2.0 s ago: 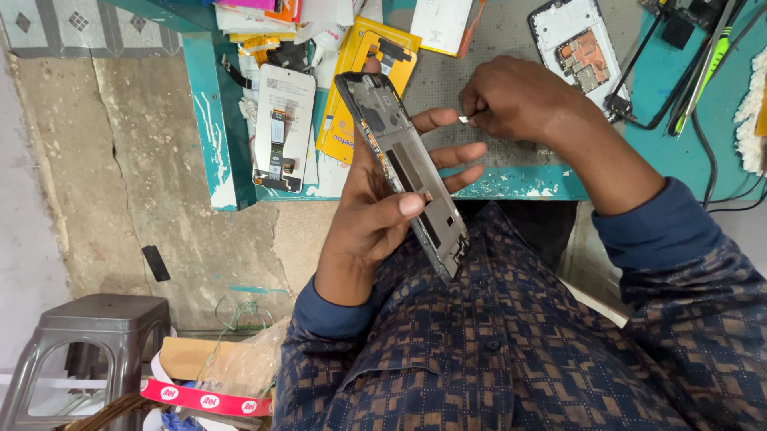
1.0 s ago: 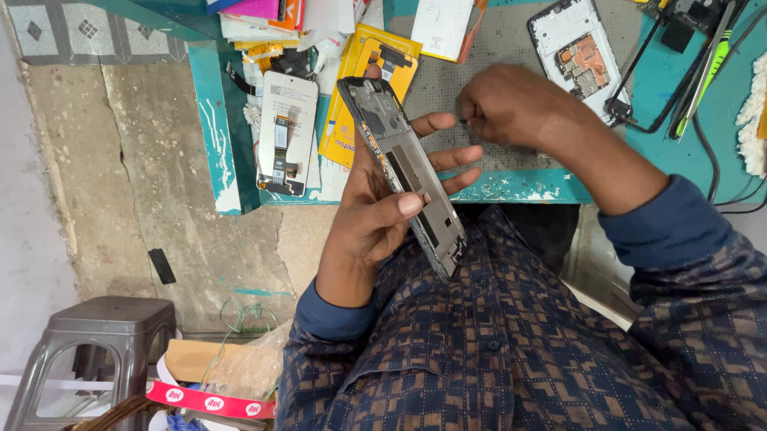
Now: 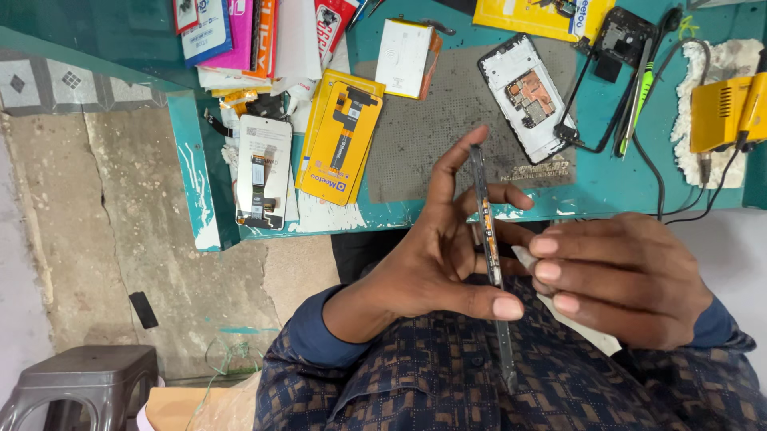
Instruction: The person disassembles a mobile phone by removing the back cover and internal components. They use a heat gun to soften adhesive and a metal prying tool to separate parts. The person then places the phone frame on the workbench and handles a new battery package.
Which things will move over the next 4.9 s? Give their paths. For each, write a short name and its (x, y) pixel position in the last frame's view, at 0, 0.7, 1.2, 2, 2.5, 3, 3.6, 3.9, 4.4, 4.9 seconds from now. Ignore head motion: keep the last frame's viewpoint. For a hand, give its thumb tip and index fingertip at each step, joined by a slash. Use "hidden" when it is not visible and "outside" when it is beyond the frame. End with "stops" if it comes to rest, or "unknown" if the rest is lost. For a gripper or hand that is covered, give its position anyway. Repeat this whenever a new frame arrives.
grey phone mid-frame with black rim: (493, 261) (497, 259) (492, 252) (492, 250) (489, 246) (475, 238) (438, 202) (399, 202) (387, 207) (383, 213)
small metal scalpel blade: hidden (515, 263) (511, 253) (509, 246) (504, 241) (510, 253) (493, 174) (486, 140) stops
left hand: (510, 299)/(474, 136) (513, 304)/(464, 139) (516, 301)/(455, 143) (517, 291)/(451, 142) (514, 287)/(447, 142) (499, 274)/(433, 128) (488, 252)/(379, 135) (486, 227)/(329, 188) (295, 208)/(367, 183) (288, 216)/(365, 190)
right hand: (552, 303)/(560, 291) (532, 298)/(541, 289) (528, 298)/(532, 284) (534, 292)/(532, 274) (534, 288)/(526, 268) (545, 300)/(530, 278) (493, 126)/(500, 102) (487, 244)/(487, 204) (441, 250)/(452, 234) (439, 257)/(443, 240)

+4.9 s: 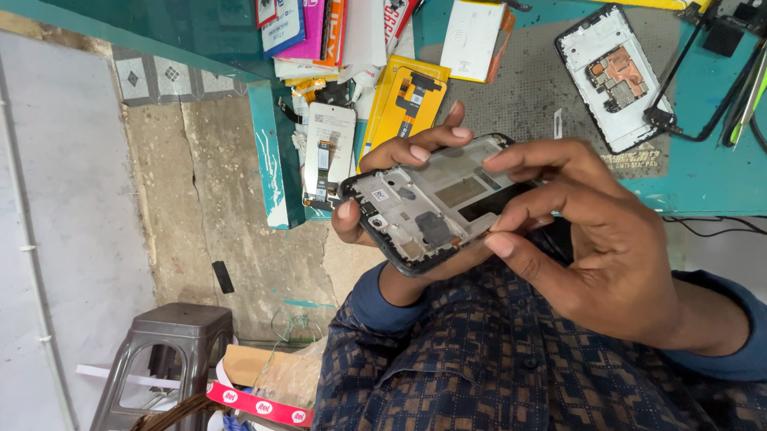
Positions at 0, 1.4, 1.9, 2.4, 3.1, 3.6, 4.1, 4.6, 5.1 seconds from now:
grey phone mid-frame with black rim: (441, 200) (449, 185) (551, 228) (551, 247) (548, 248) (556, 246) (559, 243) stops
left hand: (350, 199)/(424, 177) (472, 228)/(394, 156) (562, 228)/(539, 120) (559, 262)/(547, 134) (548, 257)/(539, 133) (563, 255)/(541, 133) (564, 249)/(543, 136) (566, 248)/(543, 137) (564, 248)/(537, 133)
right hand: (497, 248)/(502, 231) (533, 229)/(538, 207) unknown

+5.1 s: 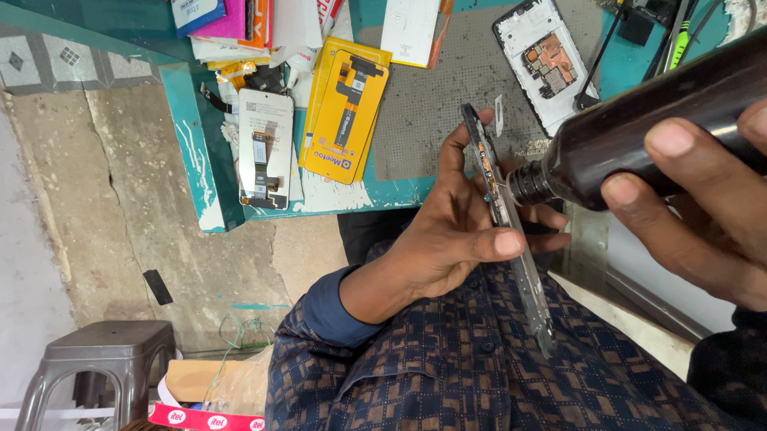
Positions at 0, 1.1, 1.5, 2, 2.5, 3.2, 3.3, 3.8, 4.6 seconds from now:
grey phone mid-frame with black rim: (508, 226) (508, 215) (508, 216) (510, 218) (505, 232) (506, 239) (506, 239) (508, 240) (488, 265)
dark brown solvent bottle: (656, 129) (661, 152) (661, 151) (660, 145) (660, 131) (662, 137) (661, 138) (661, 136) (700, 93)
left hand: (513, 234)/(481, 119) (533, 241)/(449, 99) (531, 242)/(451, 102) (528, 243)/(452, 112) (502, 234)/(484, 122) (503, 244)/(488, 131) (503, 246)/(488, 130) (503, 248)/(488, 128) (474, 299)/(489, 137)
right hand: (672, 188)/(633, 187) (677, 216)/(632, 219) (668, 223)/(632, 212) (668, 220)/(636, 207) (678, 184)/(632, 181) (653, 195)/(605, 207) (655, 198)/(606, 207) (651, 200)/(609, 206) (641, 127)/(690, 81)

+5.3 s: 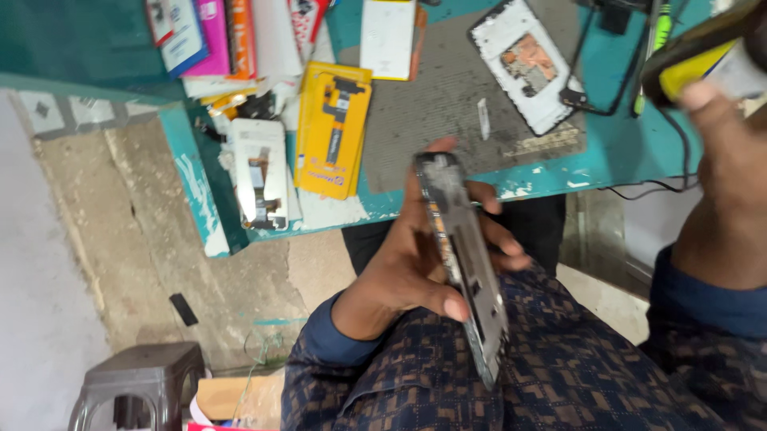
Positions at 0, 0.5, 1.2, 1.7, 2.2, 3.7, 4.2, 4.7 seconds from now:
grey phone mid-frame with black rim: (463, 261) (444, 227) (412, 202) (392, 210) (384, 225) (384, 222) (381, 209) (426, 190)
left hand: (467, 302)/(443, 140) (475, 272)/(397, 132) (489, 229)/(334, 192) (288, 223)/(363, 185) (285, 259)/(357, 192) (283, 257)/(355, 191) (280, 216)/(349, 169) (468, 229)/(335, 123)

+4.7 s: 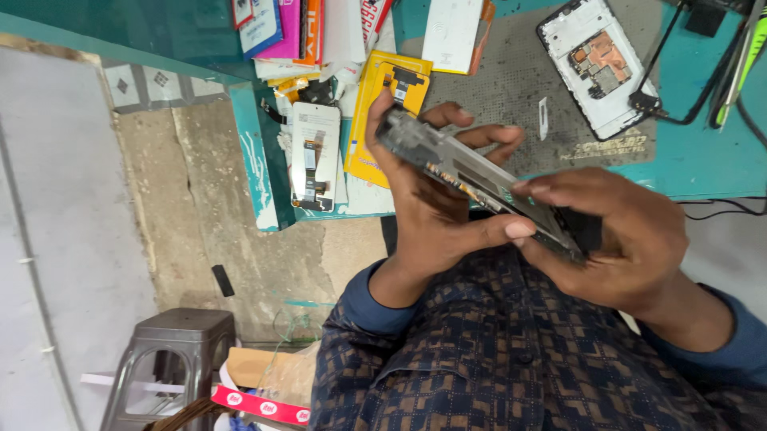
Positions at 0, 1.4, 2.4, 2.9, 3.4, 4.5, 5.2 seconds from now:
grey phone mid-frame with black rim: (479, 182) (411, 177) (443, 166) (448, 166) (493, 164) (533, 170) (533, 168)
small metal scalpel blade: (543, 117) (543, 117) hidden hidden (566, 121) (622, 232) (607, 228)
left hand: (519, 226)/(396, 110) (394, 185)/(353, 125) (439, 175)/(370, 114) (416, 166)/(382, 116) (449, 185)/(409, 110) (524, 204)/(461, 127) unknown
right hand: (515, 240)/(537, 195) (539, 177)/(547, 169) (567, 100)/(577, 100) (557, 114)/(559, 99) (550, 111)/(557, 95) (607, 234)/(647, 214) (594, 233)/(625, 209)

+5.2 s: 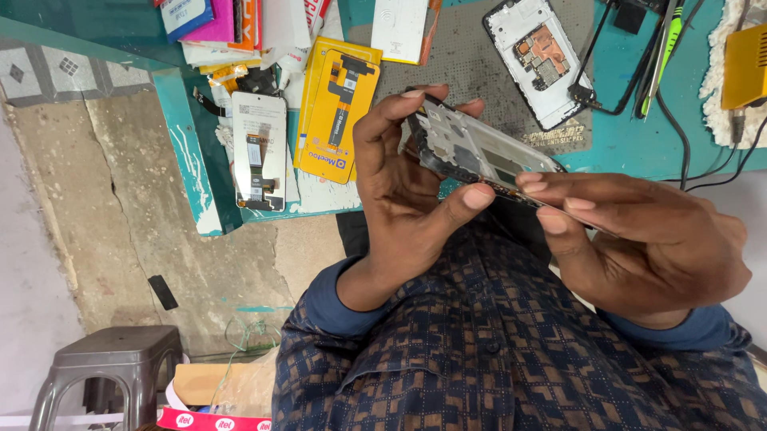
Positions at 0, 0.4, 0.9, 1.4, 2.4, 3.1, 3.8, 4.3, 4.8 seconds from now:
grey phone mid-frame with black rim: (489, 158) (488, 157) (496, 156) (496, 159) (496, 159) (487, 150) (489, 151) (486, 150) (490, 141)
small metal scalpel blade: (568, 215) (562, 217) (576, 192) (568, 171) (556, 160) (555, 174) (555, 183) (549, 177) (537, 155)
right hand: (548, 220)/(576, 195) (535, 240)/(557, 209) (562, 202)/(590, 184) (562, 175)/(592, 169) (556, 161)/(569, 166) (552, 178)/(571, 182) (545, 187)/(570, 193) (541, 181)/(567, 190) (535, 161)/(546, 164)

